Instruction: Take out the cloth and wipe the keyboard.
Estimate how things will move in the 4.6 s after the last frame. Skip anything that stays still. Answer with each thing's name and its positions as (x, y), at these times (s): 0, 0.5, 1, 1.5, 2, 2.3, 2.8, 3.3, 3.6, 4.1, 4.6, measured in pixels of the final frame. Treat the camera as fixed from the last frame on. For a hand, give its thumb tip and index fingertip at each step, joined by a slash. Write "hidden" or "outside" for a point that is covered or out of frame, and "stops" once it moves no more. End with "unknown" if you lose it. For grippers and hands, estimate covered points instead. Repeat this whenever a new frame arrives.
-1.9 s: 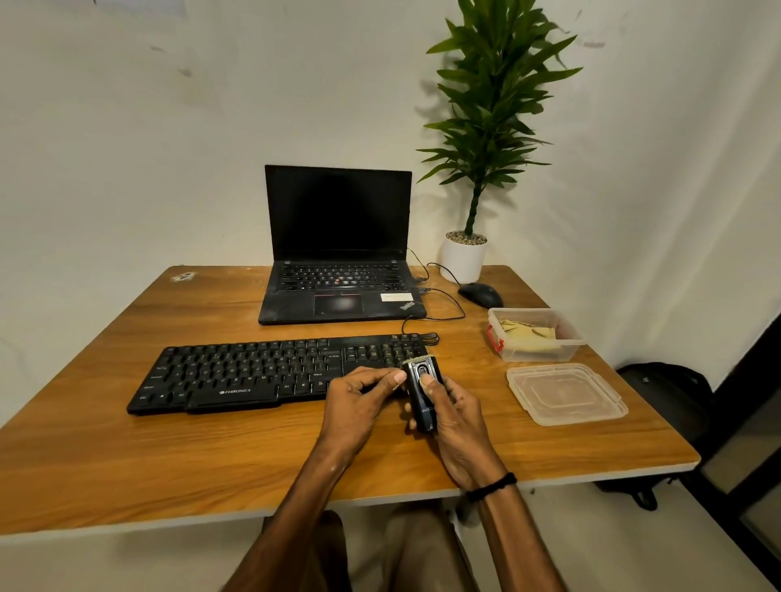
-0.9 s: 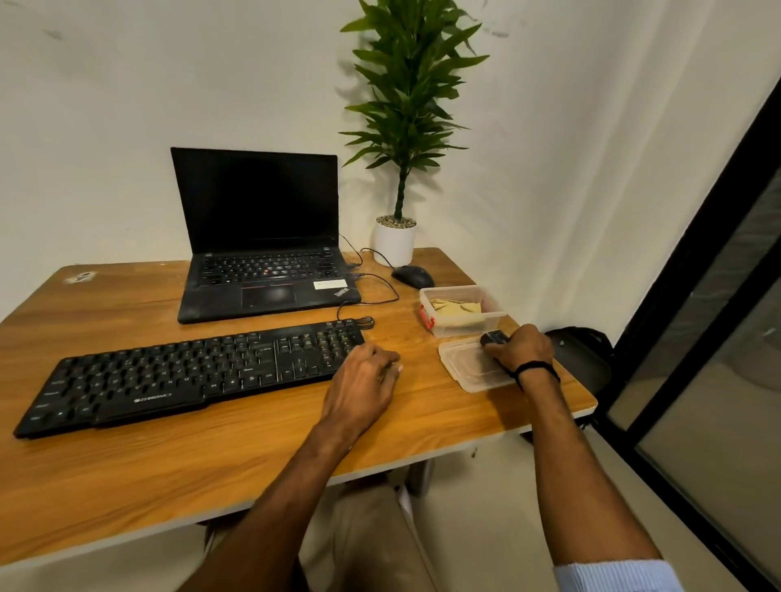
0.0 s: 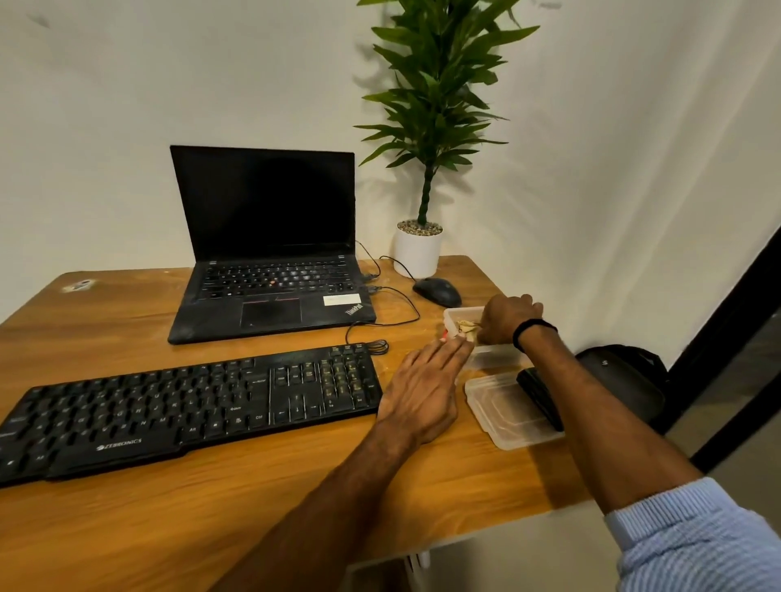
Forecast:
yellow cloth: (470, 328) (466, 298) (320, 395) (276, 420) (289, 334) (306, 383) (202, 368) (228, 364) (258, 361) (179, 373) (179, 370)
black external keyboard: (195, 409) (195, 409) (195, 409) (195, 409) (282, 392) (293, 395) (302, 393) (305, 394) (311, 394) (314, 397) (318, 392)
left hand: (456, 379)/(468, 335) (451, 359)/(447, 328) (307, 337)/(314, 314) (225, 334)/(229, 331) (123, 373)/(64, 368) (134, 453)/(95, 363) (153, 466)/(77, 354) (141, 470)/(107, 362) (137, 480)/(104, 360) (146, 474)/(105, 355) (146, 470)/(112, 352)
right hand: (479, 330)/(492, 318) (482, 277)/(490, 280) (348, 316)/(337, 326) (277, 363)/(295, 354) (303, 316)/(312, 313) (259, 337)/(263, 342) (119, 391)/(114, 393) (272, 366)/(272, 367) (199, 349)/(205, 376) (121, 413)/(121, 402) (128, 413)/(115, 419)

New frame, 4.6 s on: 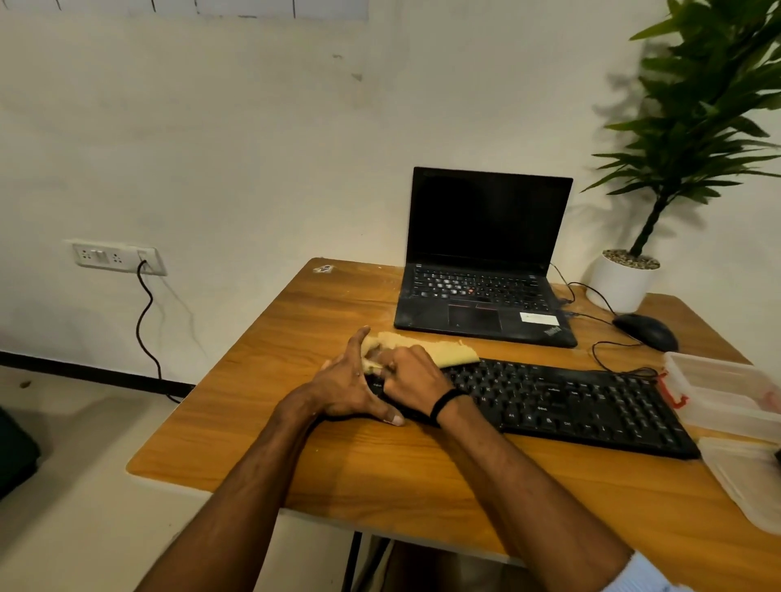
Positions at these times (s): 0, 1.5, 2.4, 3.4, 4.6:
yellow cloth: (430, 352) (452, 416) (482, 345) (448, 374) (504, 386)
right hand: (388, 375)/(376, 377) (407, 440)/(399, 407) (468, 350)/(468, 339) (407, 383)/(396, 359) (433, 355)/(435, 349)

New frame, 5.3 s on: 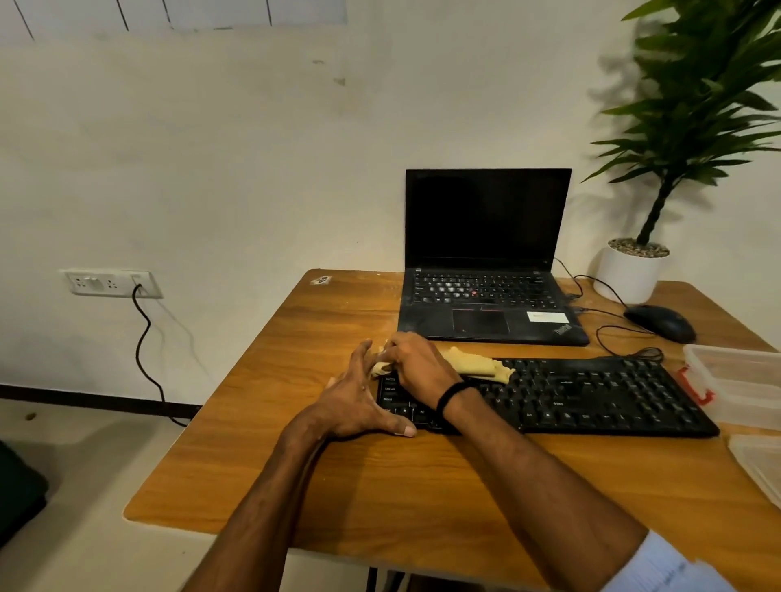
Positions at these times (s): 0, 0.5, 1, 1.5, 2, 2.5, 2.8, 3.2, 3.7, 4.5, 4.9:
yellow cloth: (467, 364) (463, 331) (499, 364) (480, 368) (508, 370) (499, 371) (482, 368) (495, 366) (459, 361) (444, 374) (483, 382)
left hand: (418, 433)/(373, 337) (416, 433)/(380, 340) (429, 426)/(381, 338) (430, 430)/(383, 340) (429, 422)/(396, 349) (429, 428)/(389, 340) (431, 426)/(385, 339) (431, 427)/(386, 340) (431, 426)/(387, 340) (426, 430)/(385, 343) (431, 432)/(394, 349)
right hand: (395, 362)/(376, 357) (480, 307)/(486, 300) (445, 365)/(434, 352) (410, 359)/(402, 351) (447, 358)/(453, 349) (435, 352)/(442, 347) (415, 359)/(408, 347) (430, 365)/(426, 355) (424, 374)/(411, 362) (407, 412)/(398, 396) (437, 416)/(428, 401)

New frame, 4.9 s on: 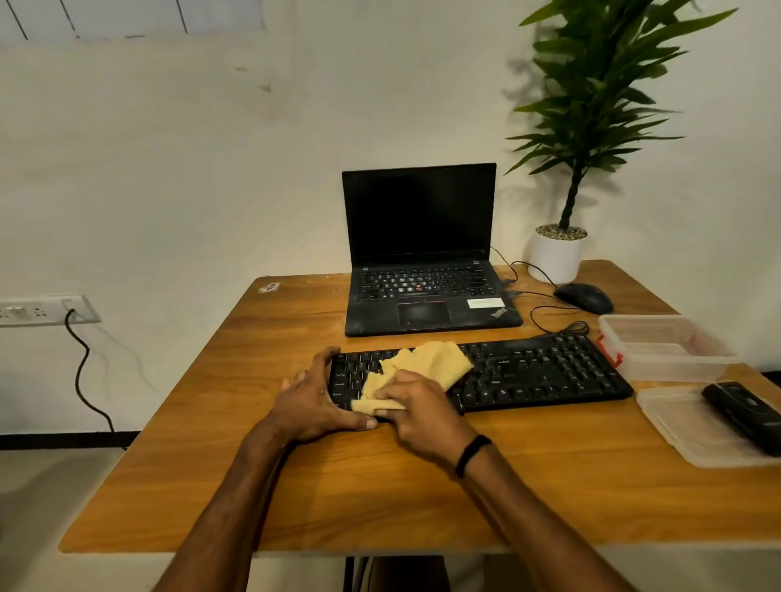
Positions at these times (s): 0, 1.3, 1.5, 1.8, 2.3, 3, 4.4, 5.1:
yellow cloth: (421, 369) (499, 356) (417, 354) (423, 355) (440, 351) (420, 356) (442, 343) (440, 333)
left hand: (375, 422)/(340, 347) (412, 423)/(345, 329) (403, 418)/(342, 330) stops
right hand: (380, 406)/(372, 394) (425, 329)/(427, 319) (369, 384)/(360, 374) (372, 385)/(363, 374) (384, 361)/(374, 345) (367, 387)/(360, 376) (394, 354)/(396, 346) (393, 353)/(387, 345)

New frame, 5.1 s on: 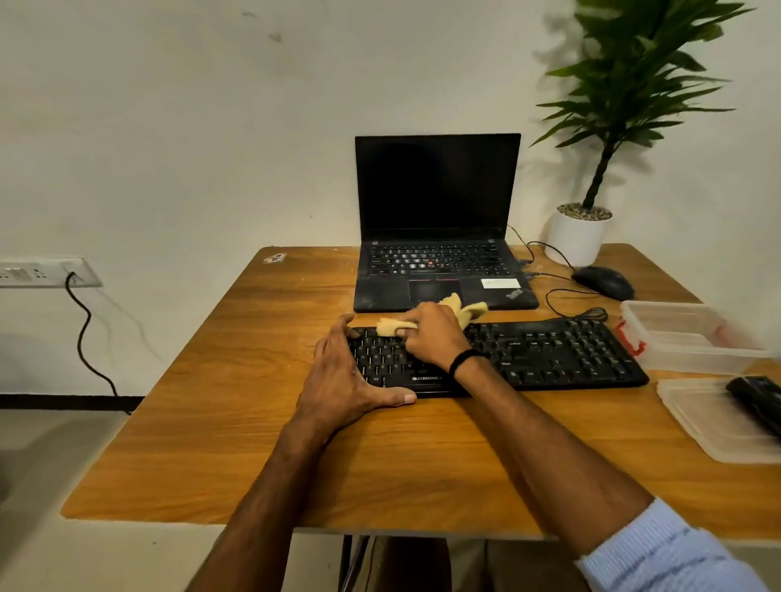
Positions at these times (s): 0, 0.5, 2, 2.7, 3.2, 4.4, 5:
yellow cloth: (454, 311) (471, 319) (506, 333) (450, 331) (439, 331) (457, 337) (469, 336)
black external keyboard: (493, 356) (493, 354) (477, 356) (472, 355) (480, 354) (483, 358) (484, 359)
left hand: (417, 396)/(352, 311) (415, 396)/(353, 312) (438, 393)/(368, 312) (433, 384)/(367, 310) (438, 390)/(369, 308) stops
right hand: (404, 331)/(398, 321) (409, 323)/(408, 317) (443, 333)/(440, 323) (386, 342)/(374, 332) (397, 364)/(387, 349) (404, 356)/(392, 341) (419, 349)/(407, 332)

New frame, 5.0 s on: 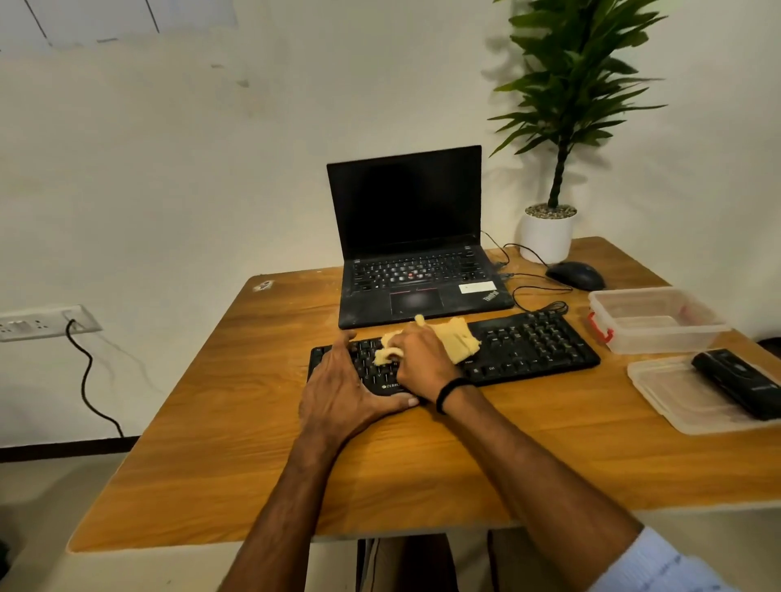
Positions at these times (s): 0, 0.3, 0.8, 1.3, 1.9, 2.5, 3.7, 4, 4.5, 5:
yellow cloth: (447, 341) (451, 336) (460, 352) (484, 349) (512, 341) (475, 334) (452, 335) (472, 334) (450, 330) (414, 326)
black external keyboard: (459, 360) (457, 355) (456, 357) (451, 357) (448, 357) (440, 357) stops
left hand: (419, 397)/(351, 327) (419, 397)/(351, 327) (421, 399)/(354, 329) (419, 397)/(358, 335) (418, 395)/(360, 338) (435, 387)/(369, 324) stops
right hand: (400, 357)/(388, 342) (415, 359)/(403, 349) (444, 386)/(429, 374) (479, 377)/(464, 373) (518, 337)/(523, 322) (415, 349)/(412, 335) (389, 342)/(373, 337) (419, 335)/(405, 321) (384, 337)/(371, 334) (422, 335)/(410, 328)

